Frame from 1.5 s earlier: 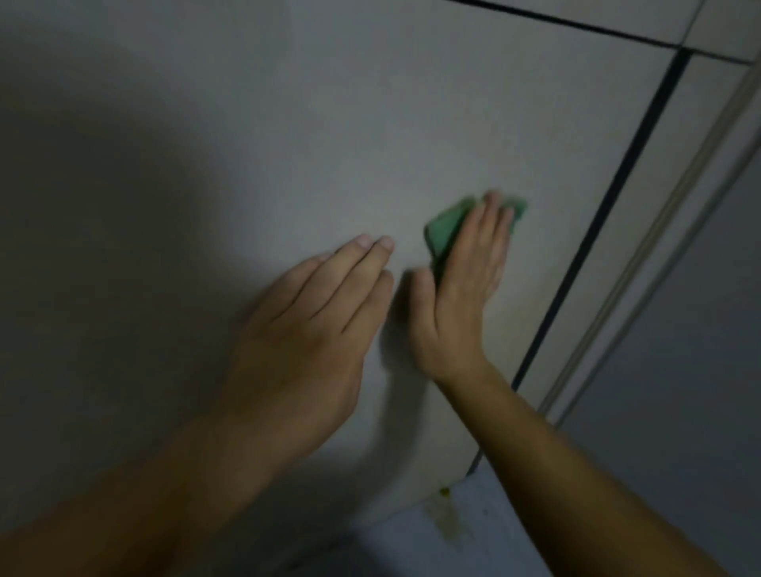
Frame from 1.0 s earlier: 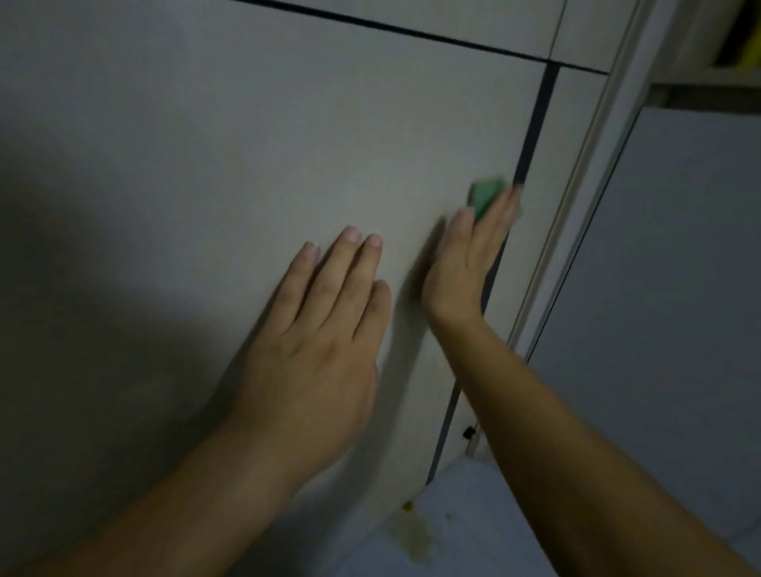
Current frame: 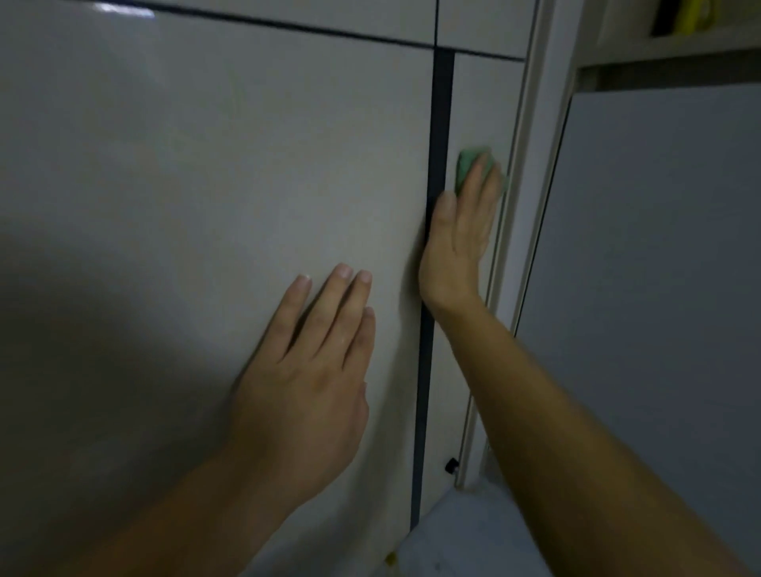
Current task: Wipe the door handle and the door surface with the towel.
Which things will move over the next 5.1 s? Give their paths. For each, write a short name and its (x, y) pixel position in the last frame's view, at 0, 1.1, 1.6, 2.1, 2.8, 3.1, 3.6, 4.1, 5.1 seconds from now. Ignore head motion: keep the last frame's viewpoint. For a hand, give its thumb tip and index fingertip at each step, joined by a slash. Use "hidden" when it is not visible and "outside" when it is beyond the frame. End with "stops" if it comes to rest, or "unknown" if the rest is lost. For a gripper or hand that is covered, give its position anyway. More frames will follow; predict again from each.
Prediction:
green and pink towel: (477, 173) (439, 454) (417, 480) (431, 490) (419, 448) (414, 425) (395, 237) (338, 181) (370, 246)
left hand: (360, 376)/(356, 300) (369, 483)/(371, 415) (375, 489)/(374, 424) (374, 488)/(377, 427) (367, 474)/(376, 427) (332, 459)/(345, 398) (266, 397)/(267, 300) (201, 395)/(205, 278) (224, 474)/(226, 363)
right hand: (450, 197)/(485, 165) (427, 456)/(445, 453) (412, 485)/(426, 481) (423, 487)/(423, 489) (399, 465)/(424, 446) (387, 431)/(422, 410) (356, 275)/(402, 224) (283, 250)/(338, 163) (322, 285)/(372, 233)

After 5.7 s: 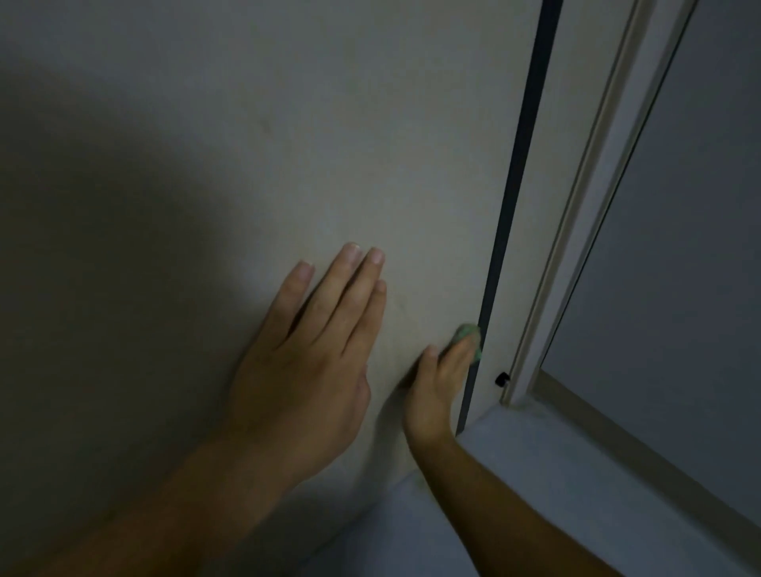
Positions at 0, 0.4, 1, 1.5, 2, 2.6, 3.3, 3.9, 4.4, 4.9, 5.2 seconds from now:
green and pink towel: (467, 341) (442, 410) (456, 425) (431, 425) (400, 254) (278, 214) (252, 275) (338, 329) (388, 368) (403, 459) (426, 404)
left hand: (356, 357)/(367, 269) (368, 413)/(384, 344) (382, 416)/(400, 356) (382, 415)/(404, 355) (307, 374)/(349, 313) (162, 371)/(173, 244) (146, 435)/(140, 326) (227, 455)/(221, 357) (283, 479)/(294, 396) (300, 473)/(315, 399) (293, 469)/(314, 399)
right hand: (441, 337)/(475, 329) (424, 405)/(450, 394) (448, 415)/(455, 422) (408, 427)/(437, 411) (362, 298)/(396, 246) (273, 305)/(235, 212) (244, 355)/(207, 277) (310, 384)/(322, 314) (352, 399)/(391, 361) (409, 448)/(421, 446) (414, 403)/(439, 394)

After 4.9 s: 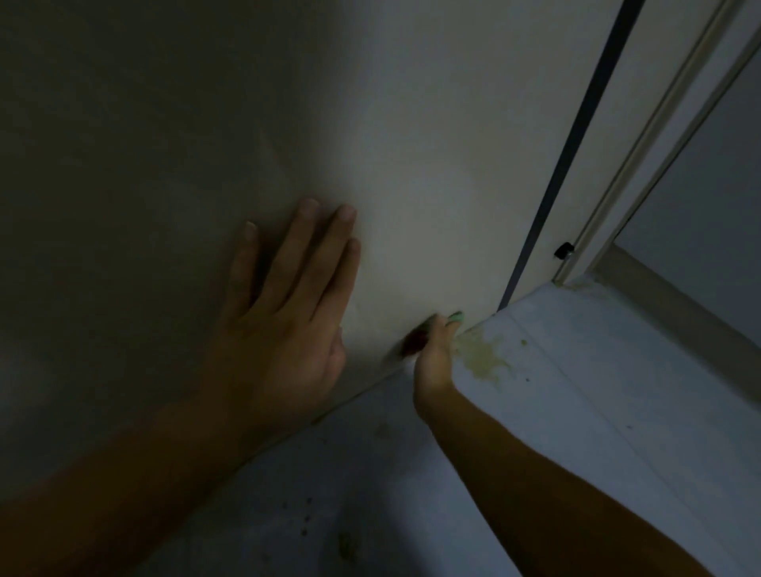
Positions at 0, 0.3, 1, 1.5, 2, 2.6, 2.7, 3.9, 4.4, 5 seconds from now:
green and pink towel: (440, 326) (474, 264) outside (418, 316) (379, 345) (281, 170) (250, 137) outside (394, 218) (402, 304)
left hand: (325, 313)/(341, 229) (318, 309)/(340, 229) (302, 264)/(320, 138) (288, 345)/(303, 258) (255, 369)/(268, 291) (173, 349)/(151, 243) (148, 343)/(114, 231) (183, 384)/(139, 274) (245, 410)/(231, 325) (329, 411)/(331, 363)
right hand: (448, 315)/(460, 316) (461, 260)/(490, 256) (422, 71)/outside (433, 290)/(426, 299) (386, 338)/(400, 333) (246, 258)/(281, 152) (227, 246)/(213, 123) (215, 84)/outside (359, 276)/(386, 206) (395, 299)/(416, 280)

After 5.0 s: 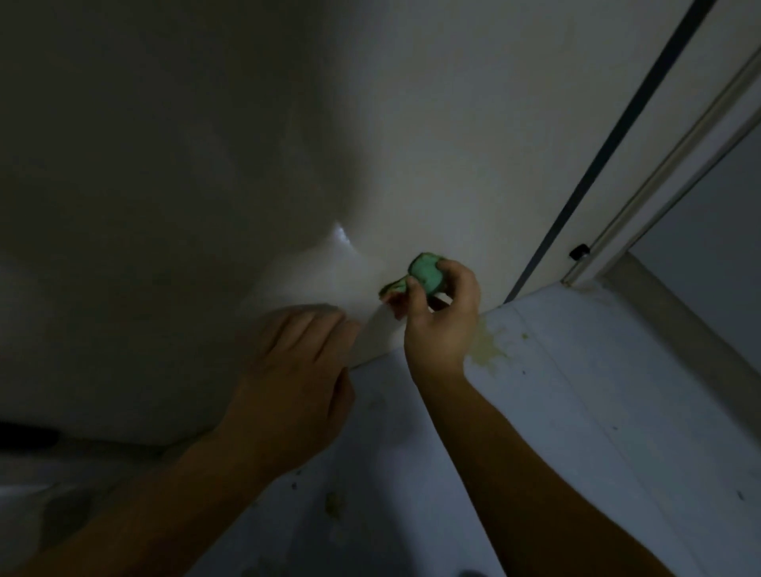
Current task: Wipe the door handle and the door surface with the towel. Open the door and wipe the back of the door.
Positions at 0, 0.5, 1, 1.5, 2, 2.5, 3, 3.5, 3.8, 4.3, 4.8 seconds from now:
green and pink towel: (419, 281) (522, 310) hidden hidden hidden hidden hidden hidden hidden hidden hidden
left hand: (339, 372)/(344, 328) (403, 332)/(385, 287) unknown
right hand: (413, 275)/(436, 259) (525, 311)/(529, 273) unknown

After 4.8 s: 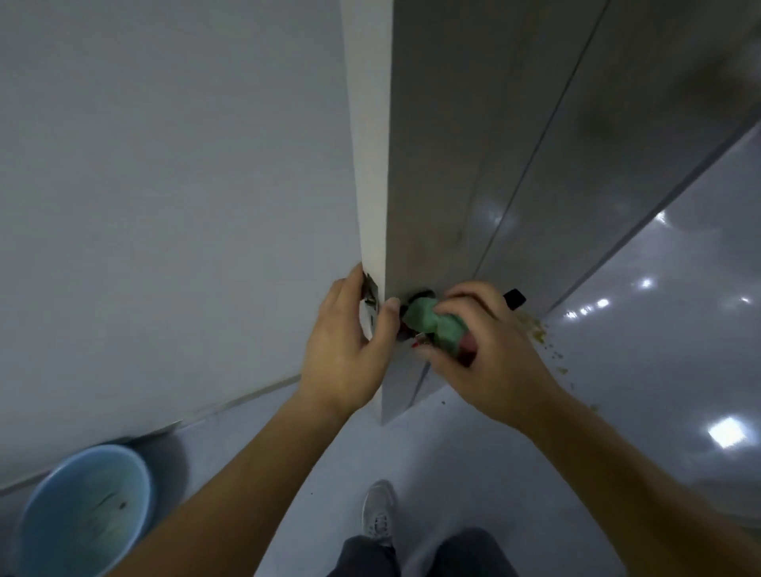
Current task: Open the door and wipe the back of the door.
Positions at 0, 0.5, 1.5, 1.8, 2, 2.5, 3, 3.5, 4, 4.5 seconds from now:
green and pink towel: (438, 325) (401, 270) (374, 254) (396, 255) (384, 244) (411, 251) (393, 265) (380, 273) (504, 158) hidden
beige door with black handle: (523, 167) (465, 122) (474, 113) stops
left hand: (389, 298)/(387, 272) (364, 238)/(347, 207) (345, 255)/(367, 261) (346, 251)/(367, 249) (348, 251)/(372, 239) (365, 256)/(365, 241) (371, 251)/(356, 254) (365, 249)/(342, 262) (375, 175)/(374, 173) unknown
right hand: (422, 348)/(436, 316) (403, 274)/(396, 254) (391, 252)/(374, 236) (410, 277)/(392, 243) (393, 291)/(373, 251) (430, 274)/(403, 240) (396, 257)/(392, 259) (381, 253)/(362, 261) (511, 141)/(490, 162) unknown

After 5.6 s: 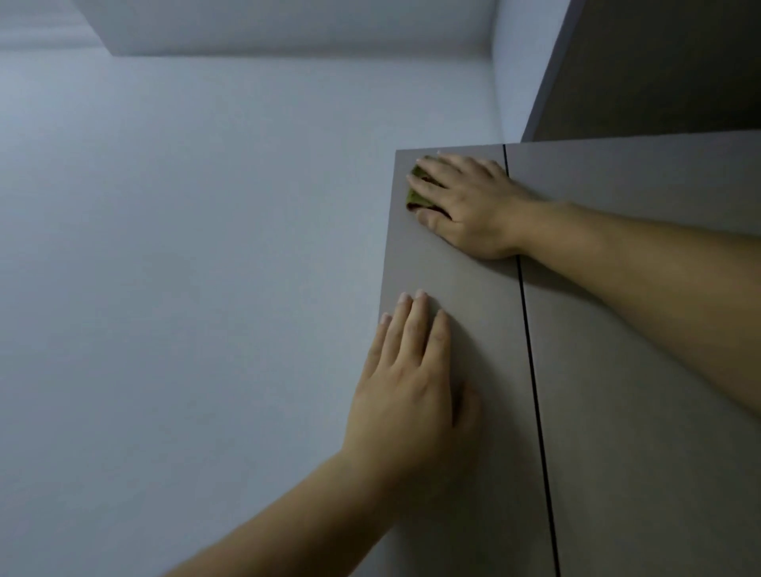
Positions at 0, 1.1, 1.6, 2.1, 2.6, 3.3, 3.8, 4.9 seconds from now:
green and pink towel: (423, 188) (430, 180) (423, 215) (482, 195) (532, 171) (578, 176) (617, 239) (728, 202)
left hand: (477, 370)/(447, 289) (469, 375)/(435, 292) (475, 380)/(442, 296) (511, 365)/(471, 293) (517, 356)/(475, 291) (584, 335)/(551, 271) (673, 358)/(606, 287) (723, 367)/(645, 290)
right hand: (419, 211)/(411, 171) (421, 202)/(428, 159) (419, 248)/(408, 200) (480, 222)/(466, 179) (517, 196)/(516, 158) (569, 200)/(557, 159) (622, 271)/(581, 222) (725, 235)/(687, 190)

